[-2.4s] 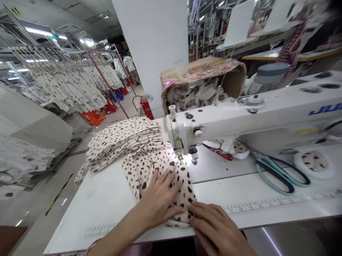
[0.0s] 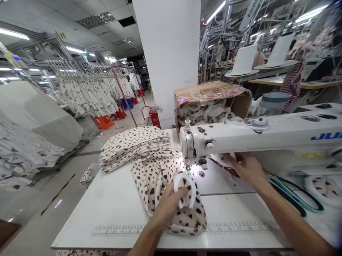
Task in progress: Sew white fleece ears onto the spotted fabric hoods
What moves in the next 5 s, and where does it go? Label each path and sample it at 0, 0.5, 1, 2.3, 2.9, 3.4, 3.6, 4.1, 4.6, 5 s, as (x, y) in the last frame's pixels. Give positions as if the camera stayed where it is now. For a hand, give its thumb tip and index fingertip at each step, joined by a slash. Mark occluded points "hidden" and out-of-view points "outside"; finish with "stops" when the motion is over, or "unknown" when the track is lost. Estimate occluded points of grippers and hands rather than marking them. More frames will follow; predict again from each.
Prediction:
spotted fabric hood: (160, 186) (160, 186) (160, 186) (160, 186) (160, 186) (160, 186) (160, 186) (160, 186) (160, 186) (172, 194)
white-rimmed fleece ear: (185, 190) (194, 189) (192, 191) (195, 197) (198, 199) (196, 195) (195, 192) (189, 182) (192, 202) (182, 183)
white-rimmed fleece ear: (230, 156) (223, 194) (212, 202) (201, 197) (202, 200) (199, 194) (203, 194) (219, 170) stops
left hand: (188, 188)/(188, 187) (201, 205)/(196, 181) (212, 207)/(201, 189) (190, 181)/(201, 186) (213, 212)/(210, 201) (201, 187)/(205, 189) (202, 183)/(202, 183) (194, 180)/(188, 175) (198, 197)/(199, 196) (187, 178)/(185, 181)
right hand: (219, 153)/(222, 153) (231, 194)/(225, 186) (208, 197)/(206, 184) (202, 199)/(200, 193) (208, 201)/(206, 191) (202, 186)/(203, 196) (203, 184)/(200, 193) (203, 184)/(202, 174) (201, 197)/(198, 201) (198, 195)/(194, 194)

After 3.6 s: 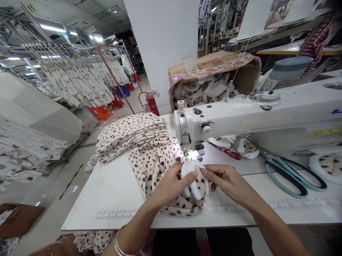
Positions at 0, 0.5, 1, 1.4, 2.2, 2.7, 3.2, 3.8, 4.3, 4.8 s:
spotted fabric hood: (159, 174) (159, 174) (159, 174) (168, 180) (171, 178) (164, 170) (164, 167) (163, 167) (163, 166) (160, 165)
white-rimmed fleece ear: (191, 179) (185, 169) (189, 188) (178, 170) (180, 163) (180, 175) (179, 167) (183, 168) stops
white-rimmed fleece ear: (200, 179) (218, 155) stops
left hand: (198, 171)/(198, 170) (190, 167)/(184, 162) (195, 183)/(196, 182) (184, 164)/(182, 167) (184, 160)/(184, 162) (182, 172)/(182, 171) (183, 164)/(181, 164) (185, 161)/(183, 164) (186, 162)/(184, 165) (183, 159)/(182, 164)
right hand: (199, 172)/(196, 180) (200, 171)/(199, 160) (197, 182)/(195, 186) (194, 181)/(190, 179) (202, 189)/(201, 192) (195, 194)/(189, 192) (194, 187)/(187, 185) (192, 193)/(189, 188) (196, 173)/(190, 168) (194, 174)/(188, 170)

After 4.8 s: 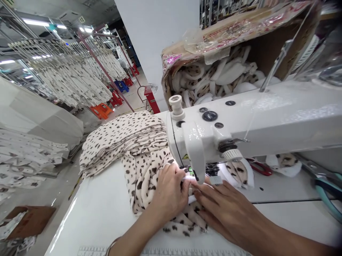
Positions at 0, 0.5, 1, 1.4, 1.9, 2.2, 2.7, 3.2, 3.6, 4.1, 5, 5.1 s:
left hand: (186, 177)/(186, 182) (191, 193)/(198, 190) (190, 186)/(191, 190) (189, 181)/(188, 189) (188, 187)/(195, 184) (195, 196)/(199, 189) (191, 191)/(197, 185) (193, 191)/(196, 183) (189, 189)/(195, 190) (191, 193)/(197, 187) (186, 192)/(195, 186) (186, 192)/(196, 185)
right hand: (204, 205)/(194, 196) (206, 207)/(197, 200) (208, 224)/(204, 226) (207, 224)/(203, 226) (209, 223)/(202, 222) (209, 221)/(200, 221) (208, 218)/(197, 221) (208, 219)/(199, 222) (211, 218)/(199, 217) (212, 219)/(201, 220) (197, 207)/(191, 192) (197, 206)/(191, 190)

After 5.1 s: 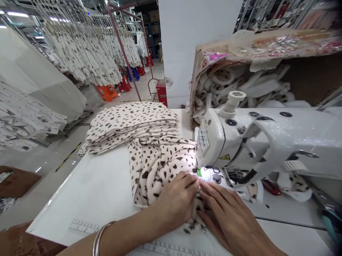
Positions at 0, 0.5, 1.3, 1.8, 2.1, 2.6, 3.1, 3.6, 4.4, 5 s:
spotted fabric hood: (163, 176) (165, 174) (164, 174) (164, 172) (165, 171) (167, 169) (166, 168) (164, 170) (151, 193) (159, 221)
left hand: (194, 191)/(205, 187) (196, 188)/(202, 185) (194, 183)/(198, 187) (197, 184)/(203, 187) (196, 178)/(201, 181) (195, 178)/(201, 180) (192, 174)/(197, 179) (193, 172)/(196, 176) (176, 197)/(179, 193) (160, 224)/(168, 221)
right hand: (202, 206)/(198, 190) (206, 198)/(200, 183) (208, 197)/(201, 183) (209, 196)/(200, 181) (209, 192)/(201, 177) (209, 208)/(195, 197) (207, 208)/(195, 196) (208, 209)/(197, 195) (203, 226)/(193, 222) (194, 239)/(185, 232)

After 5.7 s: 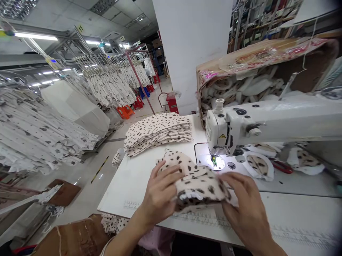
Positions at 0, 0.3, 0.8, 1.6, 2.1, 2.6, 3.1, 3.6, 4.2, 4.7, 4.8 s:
spotted fabric hood: (190, 183) (174, 189) (173, 185) (178, 186) (186, 192) (182, 184) stops
white-rimmed fleece ear: (191, 194) (173, 150) (180, 148) (190, 147) (192, 148) stops
white-rimmed fleece ear: (258, 166) (258, 166) (258, 166) (258, 166) (258, 166) (256, 162) (217, 176) (213, 178) (210, 173) (213, 178) (211, 177)
left hand: (177, 187)/(179, 199) (169, 148)/(170, 142) (195, 172)/(200, 163) (193, 169)/(209, 159) (199, 167)/(209, 149) (198, 183)/(215, 184) (225, 176)/(222, 165) (220, 177)/(221, 169) (218, 168)/(218, 170) (216, 172)/(216, 172) (215, 173)/(215, 171)
right hand: (224, 189)/(217, 176) (204, 187)/(197, 182) (197, 209)/(189, 194) (217, 197)/(210, 188) (220, 224)/(218, 204) (263, 173)/(265, 173) (226, 172)/(225, 171) (223, 169)/(223, 177) (221, 175)/(225, 180) (226, 205)/(216, 195) (226, 205)/(217, 194)

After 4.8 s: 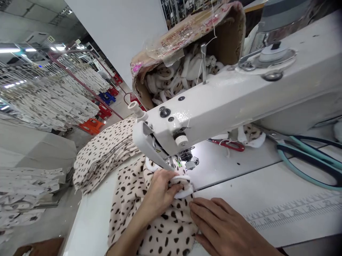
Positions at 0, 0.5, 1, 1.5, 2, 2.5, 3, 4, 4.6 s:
spotted fabric hood: (154, 212) (152, 211) (153, 212) (152, 210) (152, 210) (149, 209) (148, 204) (149, 199) (148, 200)
white-rimmed fleece ear: (181, 186) (177, 185) (179, 184) (180, 185) (183, 182) (173, 181) (174, 182) (175, 174) (176, 173)
left hand: (181, 183)/(181, 179) (178, 180)/(179, 179) (181, 179)/(179, 178) (179, 182)/(178, 181) (179, 182)/(181, 179) (183, 188)/(188, 189) (179, 191)/(186, 181) (173, 180)/(180, 177) (173, 176)/(179, 174)
right hand: (195, 227)/(185, 214) (198, 220)/(188, 212) (198, 224)/(188, 215) (185, 174)/(189, 178) (186, 173)/(191, 176) (190, 189)/(180, 182) (187, 188)/(179, 183) (194, 176)/(182, 171) (194, 174)/(181, 170)

